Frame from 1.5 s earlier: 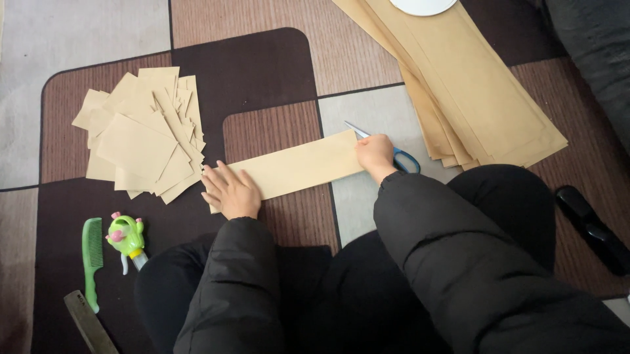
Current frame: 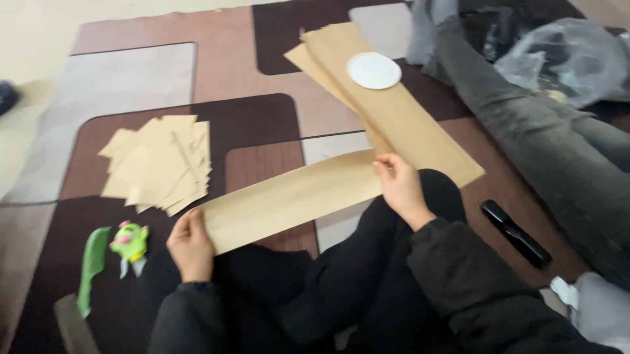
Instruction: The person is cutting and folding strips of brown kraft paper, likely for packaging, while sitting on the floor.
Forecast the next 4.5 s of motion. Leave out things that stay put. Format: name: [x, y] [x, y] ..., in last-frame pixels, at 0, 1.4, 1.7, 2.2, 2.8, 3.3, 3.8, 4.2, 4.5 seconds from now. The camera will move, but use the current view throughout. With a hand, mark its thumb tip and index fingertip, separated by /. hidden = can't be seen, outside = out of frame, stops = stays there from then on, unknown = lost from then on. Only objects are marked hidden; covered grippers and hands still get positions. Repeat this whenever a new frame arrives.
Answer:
brown kraft paper strip: [290, 200] [296, 187] [301, 184] [282, 201] [309, 205] [277, 204] [280, 203] [278, 198] [282, 188]
left hand: [195, 213]/[199, 211] [195, 212]/[195, 206] [209, 211]/[211, 214] [221, 209]/[218, 216] [261, 219]/[256, 220] [251, 218]/[251, 216] [257, 218]/[254, 220] [247, 214]/[240, 219] [223, 211]/[223, 212]
right hand: [376, 165]/[377, 160] [378, 159]/[380, 156] [384, 155]/[385, 151] [331, 188]/[329, 188] [265, 214]/[259, 215] [276, 202]/[268, 195] [276, 197]/[278, 198] [294, 178]/[295, 182] [305, 189]/[305, 200]

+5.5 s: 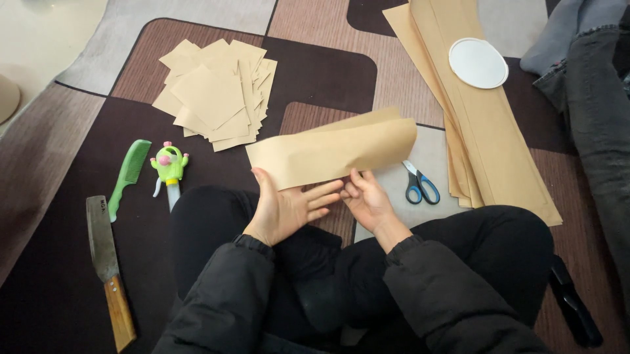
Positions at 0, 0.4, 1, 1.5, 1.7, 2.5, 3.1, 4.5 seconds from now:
brown kraft paper strip: [333, 149] [328, 141] [315, 153] [315, 151] [315, 148] stops
blue and black scissors: [416, 180] [416, 180] [416, 169] [413, 185] [380, 199] [343, 207] [334, 204] [330, 201]
left hand: [247, 166]/[323, 169] [221, 160]/[265, 135] [291, 162]/[286, 165] [304, 165]/[294, 169] [303, 162]/[290, 164] [306, 168]/[297, 159] [315, 169]/[302, 157] [314, 168]/[304, 158]
right hand: [354, 166]/[355, 164] [367, 162]/[383, 147] [420, 163]/[426, 157] [409, 195]/[425, 183] [375, 200]/[381, 198] [352, 204]/[340, 212] [344, 204]/[341, 210] [339, 207]/[335, 200]

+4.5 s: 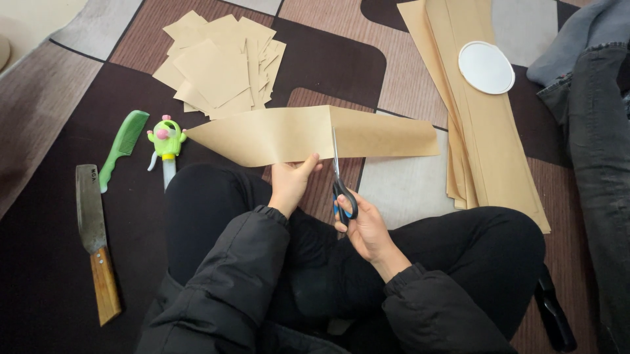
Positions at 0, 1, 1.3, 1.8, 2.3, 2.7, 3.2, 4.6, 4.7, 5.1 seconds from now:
brown kraft paper strip: [317, 133] [321, 137] [322, 140] [323, 142] [321, 142] [319, 144] [272, 139] [333, 170] [327, 168] [355, 195]
blue and black scissors: [340, 185] [346, 180] [350, 179] [353, 177] [355, 175] [359, 174] [336, 204] [357, 209] stops
left hand: [316, 155]/[306, 144] [319, 161]/[309, 148] [322, 165]/[312, 152] [321, 167]/[313, 154] [321, 168]/[312, 156] [322, 171]/[312, 158] [305, 165]/[289, 147] [318, 160]/[315, 149] [316, 162]/[308, 144] [348, 186]/[347, 176]
right hand: [338, 196]/[335, 189] [342, 193]/[338, 185] [343, 191]/[339, 182] [344, 190]/[342, 179] [342, 189]/[340, 178] [343, 188]/[342, 176] [343, 225]/[342, 224] [356, 201]/[359, 209] [359, 200]/[361, 194] [366, 180]/[377, 150]

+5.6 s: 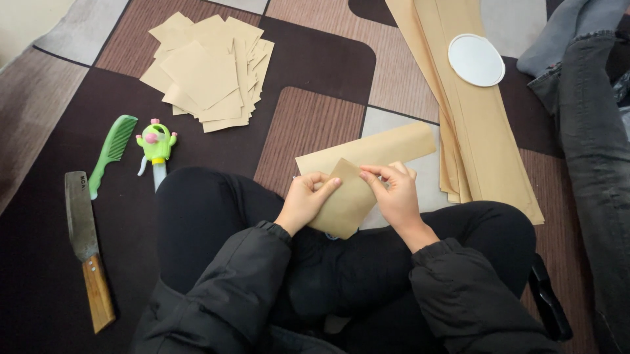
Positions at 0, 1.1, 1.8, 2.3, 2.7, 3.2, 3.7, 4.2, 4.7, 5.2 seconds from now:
brown kraft paper strip: [344, 202] [344, 203] [376, 176] [334, 169] [334, 170] [338, 188] [347, 197] [346, 198] [346, 167] [347, 180]
left hand: [337, 183]/[336, 185] [335, 179]/[337, 176] [339, 191]/[334, 192] [282, 154]/[289, 160] [284, 150]/[287, 163] [329, 170]/[328, 165] [339, 179]/[338, 176] [328, 180]/[332, 177] [316, 175]/[318, 157] [333, 179]/[324, 167]
right hand: [362, 176]/[361, 170] [362, 178]/[361, 172] [419, 153]/[420, 150] [382, 160]/[383, 158] [380, 165]/[379, 165] [354, 175]/[364, 156] [370, 166]/[374, 166] [349, 173]/[349, 174] [384, 154]/[381, 159] [375, 160]/[372, 158]

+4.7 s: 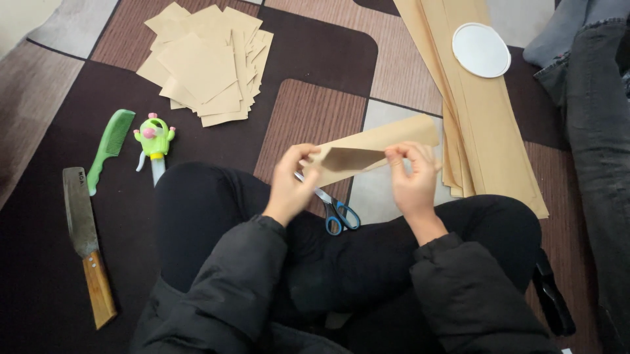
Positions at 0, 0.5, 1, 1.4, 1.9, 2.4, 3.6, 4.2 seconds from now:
brown kraft paper strip: [348, 162] [350, 175] [348, 179] [340, 164] [326, 151] [341, 151] [280, 132] [273, 134]
blue and black scissors: [334, 208] [334, 208] [334, 208] [334, 208] [334, 208] [334, 208] [321, 207] [321, 202]
left hand: [319, 170]/[320, 152] [336, 175]/[327, 162] [336, 171]/[322, 171] [322, 157]/[316, 158] [299, 150]/[294, 145] [275, 142]/[322, 159] [288, 136]/[286, 147] [273, 137]/[284, 138]
right hand: [388, 149]/[385, 154] [379, 155]/[376, 153] [370, 156]/[369, 154] [367, 158]/[387, 145] [361, 161]/[368, 167] [373, 162]/[379, 148] [339, 227]/[346, 207] [341, 229]/[340, 206]

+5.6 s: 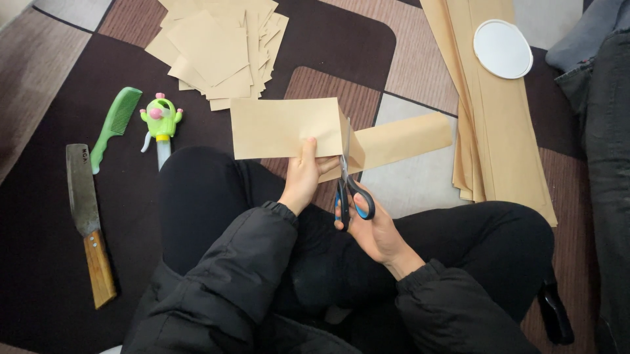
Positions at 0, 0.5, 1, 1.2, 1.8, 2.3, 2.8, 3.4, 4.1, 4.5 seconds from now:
blue and black scissors: [348, 188] [347, 186] [345, 182] [343, 182] [341, 182] [341, 182] [342, 181] [348, 178] [352, 176] [355, 175]
left hand: [311, 138]/[314, 132] [308, 137]/[314, 131] [306, 137]/[311, 132] [304, 135]/[312, 131] [303, 135]/[310, 131] [303, 136]/[310, 131] [304, 137]/[312, 132] [311, 141]/[318, 135] [316, 148]/[318, 141] [318, 150]/[319, 142]
right hand: [355, 195]/[344, 181] [354, 195]/[343, 183] [350, 194]/[340, 181] [347, 195]/[339, 179] [343, 197]/[339, 178] [342, 198]/[339, 178] [344, 198]/[340, 178] [349, 194]/[343, 176] [352, 190]/[346, 172] [355, 186]/[346, 174]

